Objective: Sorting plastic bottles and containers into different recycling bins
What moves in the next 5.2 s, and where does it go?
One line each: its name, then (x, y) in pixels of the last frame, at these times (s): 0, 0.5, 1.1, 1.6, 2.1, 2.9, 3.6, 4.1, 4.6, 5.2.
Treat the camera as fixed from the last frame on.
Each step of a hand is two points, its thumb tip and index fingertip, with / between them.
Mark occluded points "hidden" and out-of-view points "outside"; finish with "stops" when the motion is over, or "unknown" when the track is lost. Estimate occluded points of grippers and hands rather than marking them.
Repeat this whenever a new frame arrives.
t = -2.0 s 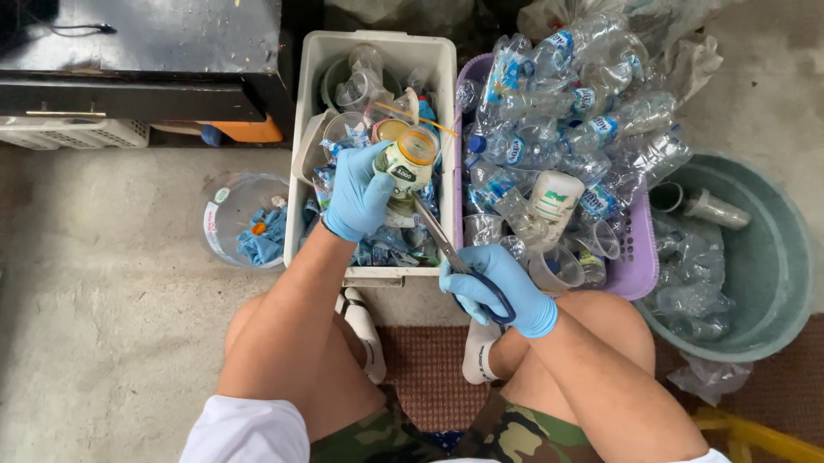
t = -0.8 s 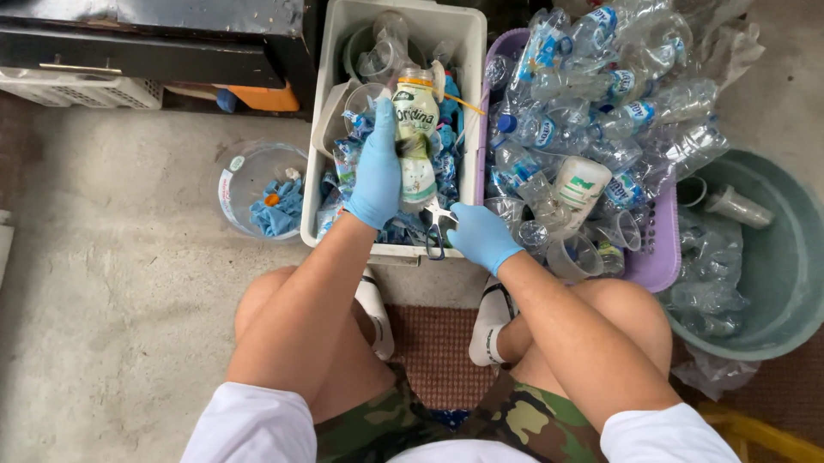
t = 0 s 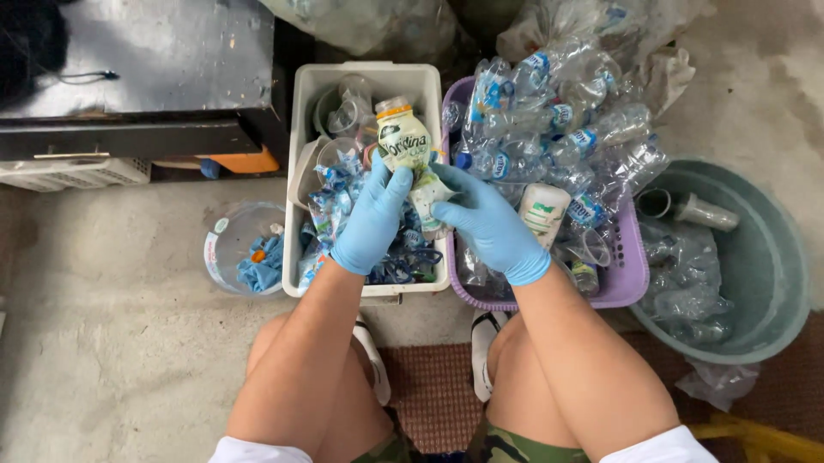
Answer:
Floridina bottle with orange neck ring: (412, 161) (426, 136) (440, 150) (456, 149) (409, 177) (401, 180) (400, 187) (398, 198) (398, 203) (399, 209)
pale green Floridina label: (412, 154) (424, 129) (439, 141) (454, 140) (408, 173) (395, 168) (394, 175) (394, 187) (391, 190) (384, 193)
left hand: (415, 164)/(407, 128) (422, 152)/(410, 145) (387, 175)/(381, 165) (344, 155)/(330, 163) (446, 214)/(413, 178) (391, 196)/(387, 199) (386, 195)/(384, 209) (389, 197)/(379, 219) (399, 195)/(380, 195) (390, 203)/(365, 194)
right hand: (416, 211)/(423, 164) (409, 177)/(431, 136) (426, 191)/(441, 156) (439, 191)/(463, 152) (402, 225)/(420, 172) (423, 204)/(423, 183) (428, 201)/(423, 193) (389, 255)/(405, 190) (412, 244)/(412, 186) (409, 238)/(407, 193)

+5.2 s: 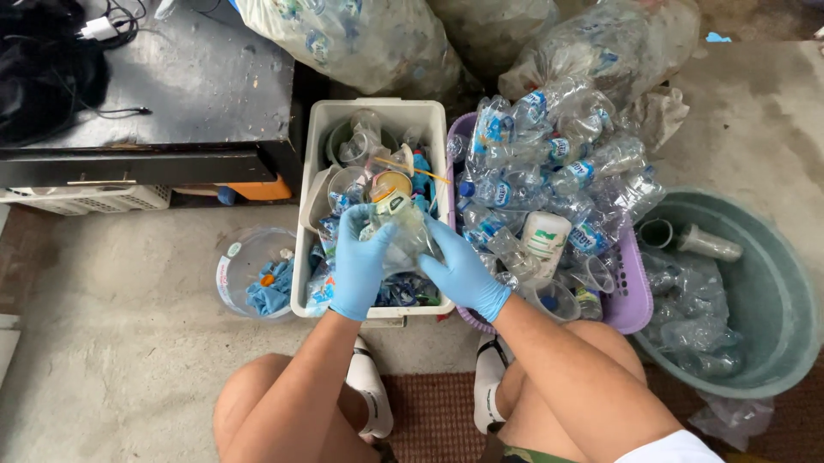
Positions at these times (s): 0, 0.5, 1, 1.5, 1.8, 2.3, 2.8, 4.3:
Floridina bottle with orange neck ring: (404, 229) (393, 229) (407, 225) (409, 244) (412, 240) (411, 238) (413, 235) (438, 214)
pale green Floridina label: (390, 213) (381, 220) (383, 218) (393, 219) (392, 224) (391, 230) (387, 221) (367, 195)
left hand: (395, 222)/(372, 214) (405, 223)/(377, 206) (393, 228)/(390, 221) (391, 228)/(387, 220) (410, 230)/(387, 223) (398, 236)/(388, 245) (391, 220)/(378, 230) (358, 199)/(327, 207)
right hand: (413, 256)/(412, 214) (402, 267)/(405, 206) (405, 259)/(421, 201) (428, 254)/(431, 211) (417, 263)/(428, 207) (424, 266)/(419, 207) (422, 256)/(428, 208) (438, 225)/(447, 191)

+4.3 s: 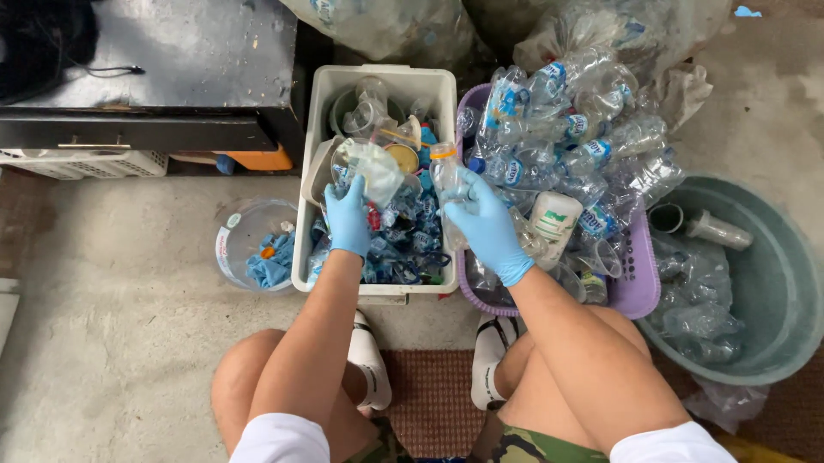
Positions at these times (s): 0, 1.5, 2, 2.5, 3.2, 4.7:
Floridina bottle with orange neck ring: (449, 193) (728, 325) (706, 303) (703, 321) stops
small clear Aqua bottle: (619, 143) (619, 143) (619, 143) (619, 143) (620, 147) (450, 177)
small blue Aqua label: (597, 150) (597, 150) (597, 150) (597, 150) (589, 156) (465, 144)
left hand: (363, 174)/(331, 180) (540, 164)/(544, 173) (536, 161)/(540, 165) (537, 162)/(542, 164) (462, 160)/(466, 161) (450, 195)/(433, 166)
right hand: (447, 204)/(458, 169) (747, 317)/(734, 315) (709, 288)/(714, 309) (631, 195)/(639, 191) (587, 137)/(615, 155) (466, 157)/(470, 123)

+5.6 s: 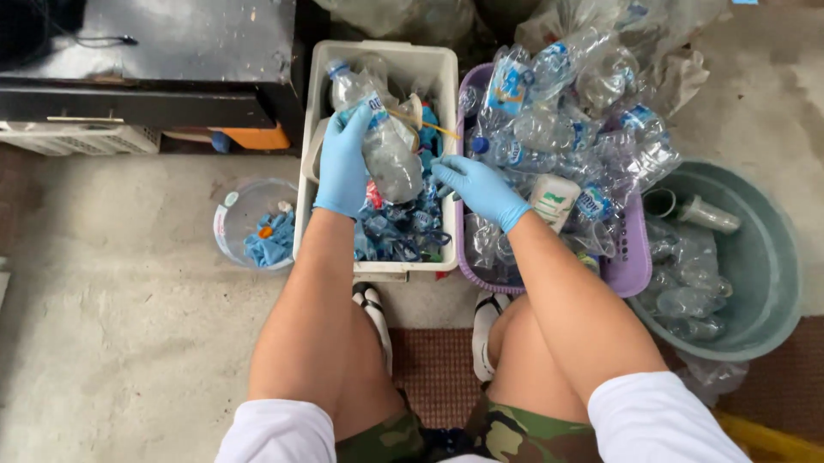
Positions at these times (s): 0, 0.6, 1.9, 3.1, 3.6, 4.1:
blue-handled scissors: (420, 240) (405, 244) (454, 180) (437, 191) (436, 193) (433, 186)
small clear Aqua bottle: (376, 132) (371, 135) (379, 123) (365, 131) (355, 136) (374, 141)
small blue Aqua label: (368, 112) (363, 116) (366, 93) (357, 110) (350, 123) (372, 128)
left hand: (378, 102)/(371, 99) (369, 109)/(368, 100) (353, 94)/(380, 88) (367, 106)/(362, 94) (361, 122)/(348, 96) (379, 121)/(372, 99)
right hand: (434, 168)/(431, 165) (403, 250)/(415, 237) (458, 188)/(437, 169) (430, 200)/(417, 195) (435, 200)/(425, 209) (426, 192)/(413, 192)

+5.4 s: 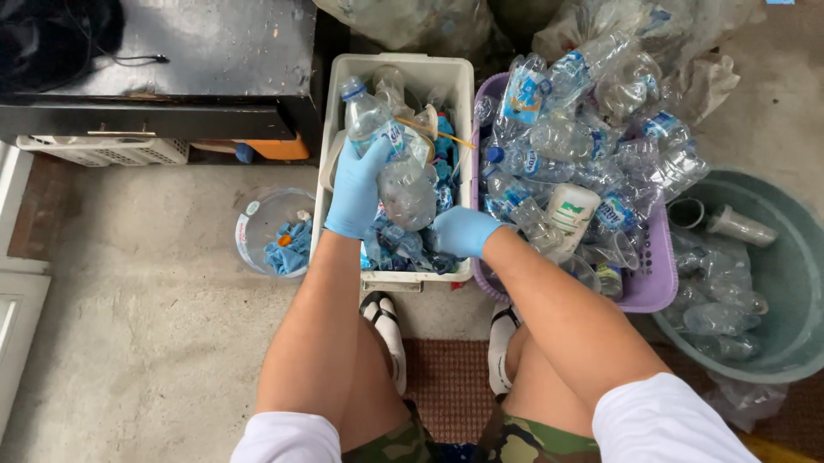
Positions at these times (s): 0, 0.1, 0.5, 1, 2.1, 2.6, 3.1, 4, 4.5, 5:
small clear Aqua bottle: (389, 154) (395, 156) (451, 174) (450, 160) (432, 158) (452, 159) (454, 157) (694, 158) (733, 284) (695, 265)
small blue Aqua label: (385, 140) (392, 144) (450, 160) (449, 159) (415, 149) (408, 153) (387, 160) (377, 168) (372, 173) (372, 173)
left hand: (395, 136)/(381, 113) (404, 143)/(393, 117) (445, 148)/(438, 120) (443, 166)/(434, 166) (426, 146)/(408, 153) (430, 155)/(416, 153) (384, 155)/(376, 148) (492, 145)/(495, 134) (552, 186)/(556, 175) (558, 197)/(565, 184)
right hand: (446, 235)/(443, 234) (453, 210)/(438, 197) (430, 200)/(462, 123) (437, 192)/(474, 118) (457, 168)/(469, 133) (449, 192)/(457, 140) (450, 188)/(465, 144) (691, 173)/(686, 160) (725, 268)/(728, 282) (725, 254)/(722, 258)

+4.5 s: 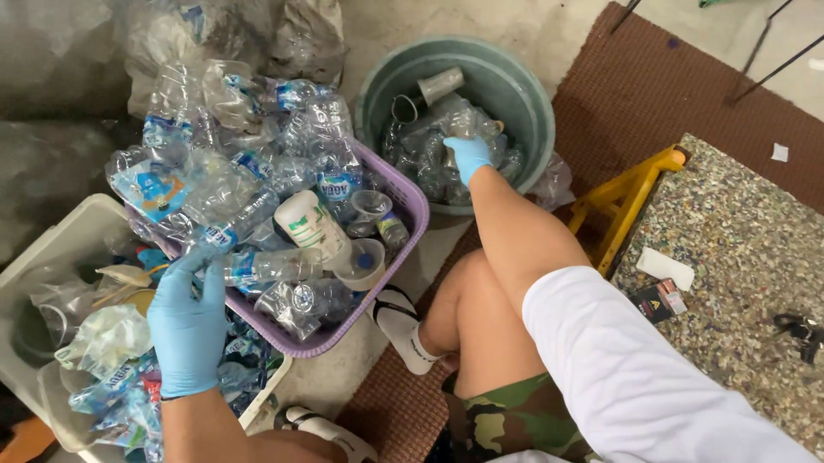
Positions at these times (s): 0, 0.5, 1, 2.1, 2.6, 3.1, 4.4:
small clear Aqua bottle: (461, 139) (432, 148) hidden hidden hidden hidden hidden
large clear Aqua bottle: (330, 152) (330, 152) (330, 152) (206, 184) (25, 367) (77, 415) (122, 380)
large blue Aqua label: (337, 186) (337, 186) (337, 186) (181, 212) outside (52, 414) (105, 373)
left hand: (215, 265)/(212, 251) (235, 263)/(229, 247) (254, 283)/(245, 266) (185, 313)/(104, 291) outside outside (47, 351)/(50, 365)
right hand: (443, 137)/(460, 137) (437, 124)/(440, 127) (342, 137)/(370, 114) (235, 148)/(250, 146) (98, 306)/(137, 270) outside/(94, 336) (189, 405)/(159, 377)

